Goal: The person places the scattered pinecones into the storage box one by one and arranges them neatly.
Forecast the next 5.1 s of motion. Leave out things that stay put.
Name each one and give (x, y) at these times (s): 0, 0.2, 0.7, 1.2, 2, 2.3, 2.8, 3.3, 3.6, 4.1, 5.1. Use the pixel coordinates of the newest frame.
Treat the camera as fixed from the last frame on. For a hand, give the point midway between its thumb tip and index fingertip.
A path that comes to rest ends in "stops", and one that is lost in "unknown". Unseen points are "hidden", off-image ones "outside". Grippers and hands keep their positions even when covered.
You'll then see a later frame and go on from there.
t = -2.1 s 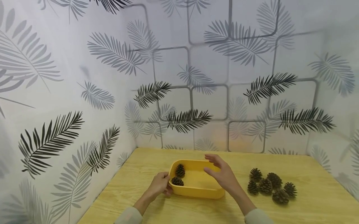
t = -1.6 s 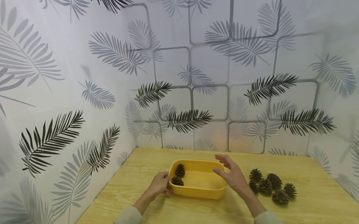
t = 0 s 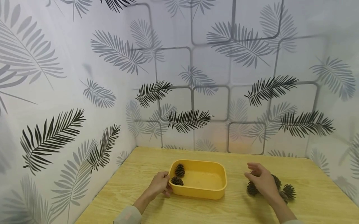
small dark pinecone: (252, 189) (252, 189) (252, 189) (252, 188) (249, 186) (247, 185) (247, 181) (247, 178) (246, 177) (244, 174) (238, 165)
right hand: (241, 163) (243, 165) (244, 170) (242, 175) (238, 180) (236, 178) (235, 173) (235, 170) (236, 169) (233, 167) (232, 156)

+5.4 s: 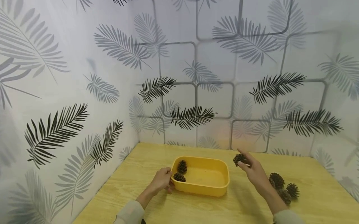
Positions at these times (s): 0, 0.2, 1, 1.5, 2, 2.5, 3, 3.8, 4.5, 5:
small dark pinecone: (240, 160) (238, 158) (231, 154) (227, 153) (221, 153) (218, 152) (214, 152) (208, 154) (202, 155) (198, 158)
right hand: (234, 151) (233, 150) (227, 149) (223, 148) (218, 148) (215, 147) (211, 148) (205, 148) (199, 150) (195, 152)

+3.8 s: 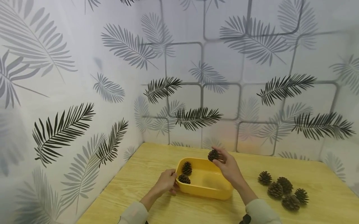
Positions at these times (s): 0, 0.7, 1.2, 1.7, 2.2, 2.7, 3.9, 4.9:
small dark pinecone: (214, 156) (208, 157) (203, 160) (200, 162) (200, 165) (199, 166) (197, 170) (198, 172)
right hand: (211, 150) (205, 152) (200, 154) (198, 156) (199, 160) (197, 161) (198, 164) (201, 156)

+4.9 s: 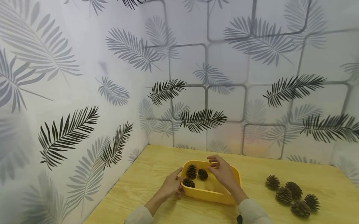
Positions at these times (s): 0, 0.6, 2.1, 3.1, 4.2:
right hand: (205, 158) (211, 158) (238, 161) (261, 168) (276, 176)

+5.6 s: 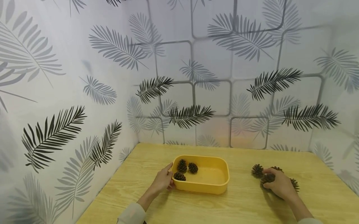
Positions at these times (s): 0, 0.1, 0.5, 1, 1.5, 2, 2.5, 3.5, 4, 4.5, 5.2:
brown pinecone with pale tips: (268, 180) (267, 180) (267, 179) (265, 175) (264, 173) (263, 171) (258, 167) (240, 163) (230, 161) (223, 160) (214, 159)
right hand: (257, 173) (257, 173) (256, 174) (254, 167) (253, 165) (251, 163) (248, 159) (234, 155) (225, 153) (218, 153) (210, 152)

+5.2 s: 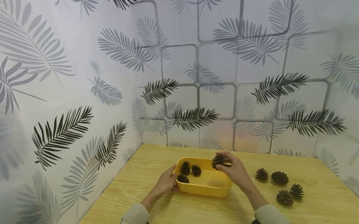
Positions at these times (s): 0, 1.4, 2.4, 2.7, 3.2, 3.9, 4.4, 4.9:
brown pinecone with pale tips: (218, 162) (203, 167) (198, 173) (197, 176) (196, 179) stops
right hand: (214, 155) (198, 162) (194, 168) (193, 172) (193, 173) (194, 169) (201, 161) (226, 158)

